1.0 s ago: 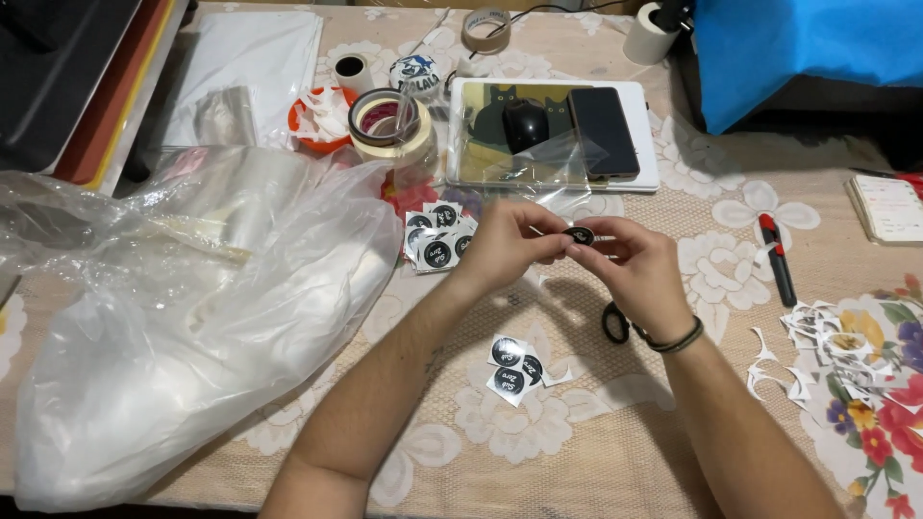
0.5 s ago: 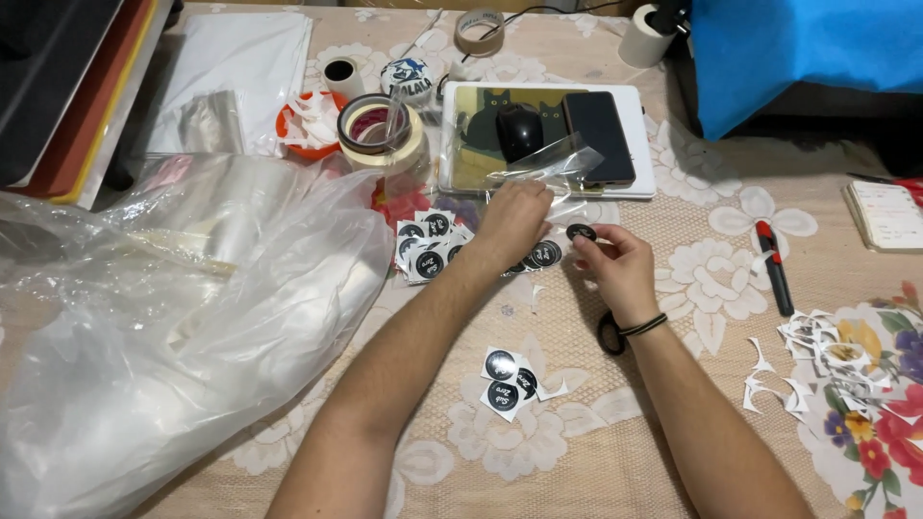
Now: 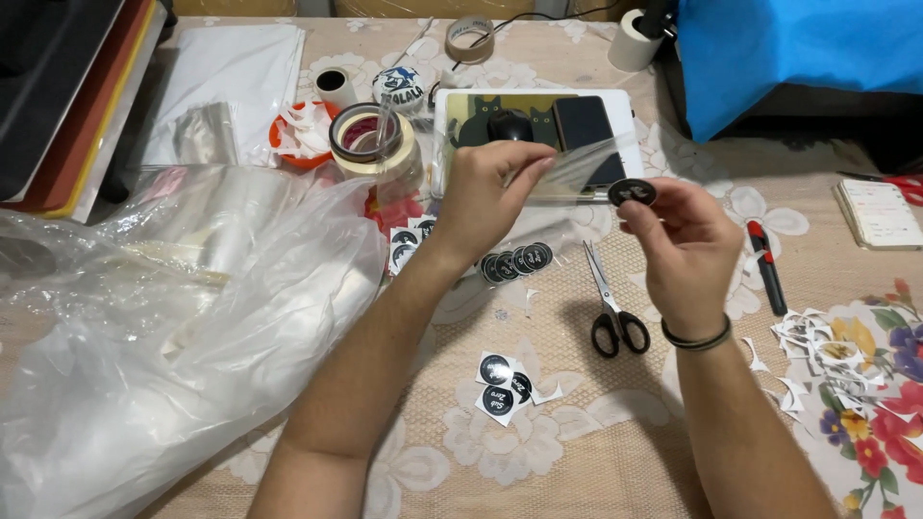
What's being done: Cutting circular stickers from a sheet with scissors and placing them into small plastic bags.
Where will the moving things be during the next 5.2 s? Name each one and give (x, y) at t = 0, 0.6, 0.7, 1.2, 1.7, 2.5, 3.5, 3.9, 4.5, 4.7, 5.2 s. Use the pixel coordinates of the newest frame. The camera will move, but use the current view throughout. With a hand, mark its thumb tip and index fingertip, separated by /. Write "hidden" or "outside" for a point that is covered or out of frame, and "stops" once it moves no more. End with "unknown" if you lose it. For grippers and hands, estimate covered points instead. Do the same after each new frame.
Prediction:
trimmed round black sticker: (632, 192) (634, 214) (669, 221) (630, 238) (616, 211) (616, 236) hidden hidden hidden hidden hidden
small clear plastic bag of stickers: (541, 216) (571, 238) (575, 237) (568, 251) (564, 267) (557, 297) (534, 207) (528, 237) (537, 234) stops
black-handled scissors: (610, 306) (610, 306) (610, 306) (610, 306) (610, 306) (610, 306) (610, 306) (610, 306) (620, 315) (634, 313) (713, 318)
black sticker on square white backing: (495, 369) (495, 369) (495, 369) (495, 369) (495, 369) (495, 369) (495, 369) (495, 369) (494, 369) (503, 355) (593, 290)
left hand: (551, 165)/(558, 154) (600, 246)/(562, 228) (602, 256)/(563, 234) (608, 283)/(554, 259) (599, 318)/(552, 326) (587, 312)/(534, 297) (512, 259)/(516, 226) (504, 305)/(503, 278) (489, 373)/(498, 354) (502, 351)/(515, 337) (583, 288)/(571, 290)
right hand: (625, 205)/(636, 188) (646, 215)/(647, 202) (669, 226)/(665, 205) (633, 243)/(630, 225) (619, 216)/(621, 206) (632, 251)/(617, 237) (584, 116)/(605, 80) (612, 323)/(619, 294) (609, 342)/(621, 304) (618, 342)/(631, 304) (606, 304)/(636, 285)

